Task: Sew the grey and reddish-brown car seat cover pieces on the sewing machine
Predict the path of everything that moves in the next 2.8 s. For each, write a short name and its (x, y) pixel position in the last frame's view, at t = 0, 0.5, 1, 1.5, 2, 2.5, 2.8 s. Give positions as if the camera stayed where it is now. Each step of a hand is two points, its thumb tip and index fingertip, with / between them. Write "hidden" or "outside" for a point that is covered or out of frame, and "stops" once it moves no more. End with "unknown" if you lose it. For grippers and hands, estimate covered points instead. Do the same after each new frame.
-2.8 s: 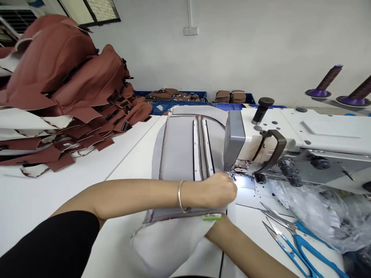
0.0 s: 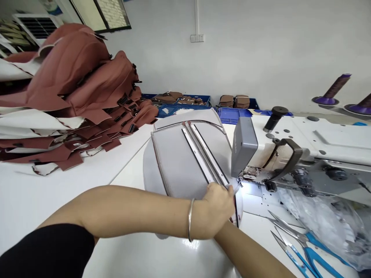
grey fabric cover piece with zippers: (187, 171) (179, 178) (180, 178) (178, 188) (179, 181) (182, 182) (179, 185)
left hand: (217, 205)/(228, 193) (223, 210)/(228, 207) (223, 212)/(235, 201) (235, 234)/(241, 210) (237, 216)/(241, 203) (232, 216)/(240, 192) (234, 224)/(241, 200)

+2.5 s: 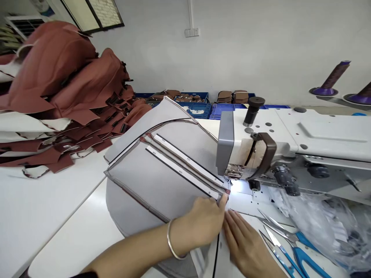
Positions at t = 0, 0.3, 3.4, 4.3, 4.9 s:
grey fabric cover piece with zippers: (167, 184) (163, 187) (164, 174) (161, 179) (163, 173)
left hand: (218, 217)/(228, 192) (220, 226)/(229, 200) (213, 224)/(224, 204) (224, 208)/(229, 192) (225, 203)/(223, 204)
right hand: (232, 239)/(220, 223) (227, 245)/(216, 234) (229, 269)/(224, 242) (225, 230)/(218, 226) (229, 232)/(220, 221)

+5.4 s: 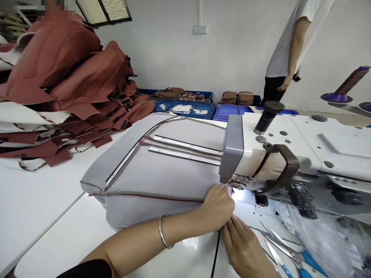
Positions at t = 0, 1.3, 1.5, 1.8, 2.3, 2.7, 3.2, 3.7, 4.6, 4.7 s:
grey fabric cover piece with zippers: (162, 171) (164, 174) (164, 174) (166, 169) (166, 180) (164, 198) (149, 204) (163, 225) (152, 242) (160, 245)

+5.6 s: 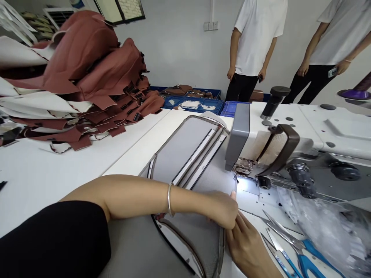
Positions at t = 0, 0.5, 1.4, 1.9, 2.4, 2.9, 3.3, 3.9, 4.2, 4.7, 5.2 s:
grey fabric cover piece with zippers: (183, 205) (185, 194) (184, 184) (182, 186) (185, 185) (188, 174) (189, 170) (186, 173) (184, 150) (190, 140) (189, 143)
left hand: (227, 223)/(236, 197) (230, 213)/(235, 198) (230, 239)/(231, 222) (221, 236)/(225, 214) (229, 222)/(231, 211) (233, 211)/(229, 211) (233, 201)/(228, 205) (234, 200)/(233, 196) (229, 192)/(234, 186) (226, 189)/(233, 185) (226, 190)/(233, 185)
right hand: (231, 231)/(220, 217) (234, 227)/(223, 215) (227, 233)/(217, 219) (228, 245)/(218, 228) (231, 233)/(222, 217) (234, 223)/(224, 208) (232, 218)/(225, 205) (235, 219)/(228, 203) (231, 209)/(227, 202) outside outside

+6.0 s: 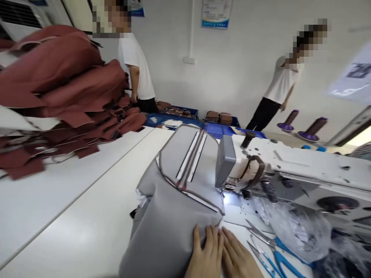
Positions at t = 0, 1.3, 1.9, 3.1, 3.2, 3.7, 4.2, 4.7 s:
grey fabric cover piece with zippers: (179, 201) (186, 184) (185, 176) (183, 177) (184, 176) (187, 173) (190, 174) (192, 166)
left hand: (218, 258)/(224, 239) (220, 220)/(220, 220) (220, 210)/(220, 211) unknown
right hand: (226, 256)/(215, 242) (227, 235)/(218, 220) (226, 224)/(218, 210) (233, 223)/(221, 207) (234, 223)/(221, 207) (231, 226)/(223, 212) (233, 227)/(225, 212) (234, 228)/(227, 216)

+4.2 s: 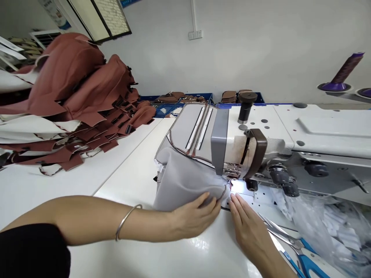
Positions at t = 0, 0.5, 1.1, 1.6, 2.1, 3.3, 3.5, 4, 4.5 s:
grey fabric cover piece with zippers: (188, 161) (186, 152) (183, 161) (183, 159) (186, 160) (185, 156) (183, 156) (184, 157) (187, 159)
small white label: hidden hidden hidden hidden hidden hidden outside outside (335, 259)
left hand: (208, 223)/(219, 215) (214, 193)/(222, 186) (206, 194)/(211, 198) (219, 206)/(222, 200) (219, 203)/(225, 193) (214, 197)/(226, 192) (214, 197)/(227, 193) (215, 198)/(225, 193) (218, 200)/(225, 195)
right hand: (238, 218)/(229, 201) (239, 219)/(231, 206) (240, 212)/(230, 197) (227, 201)/(221, 193) (227, 200)/(224, 195) (332, 218)/(326, 217) (366, 228)/(367, 227) outside (308, 240)/(316, 236)

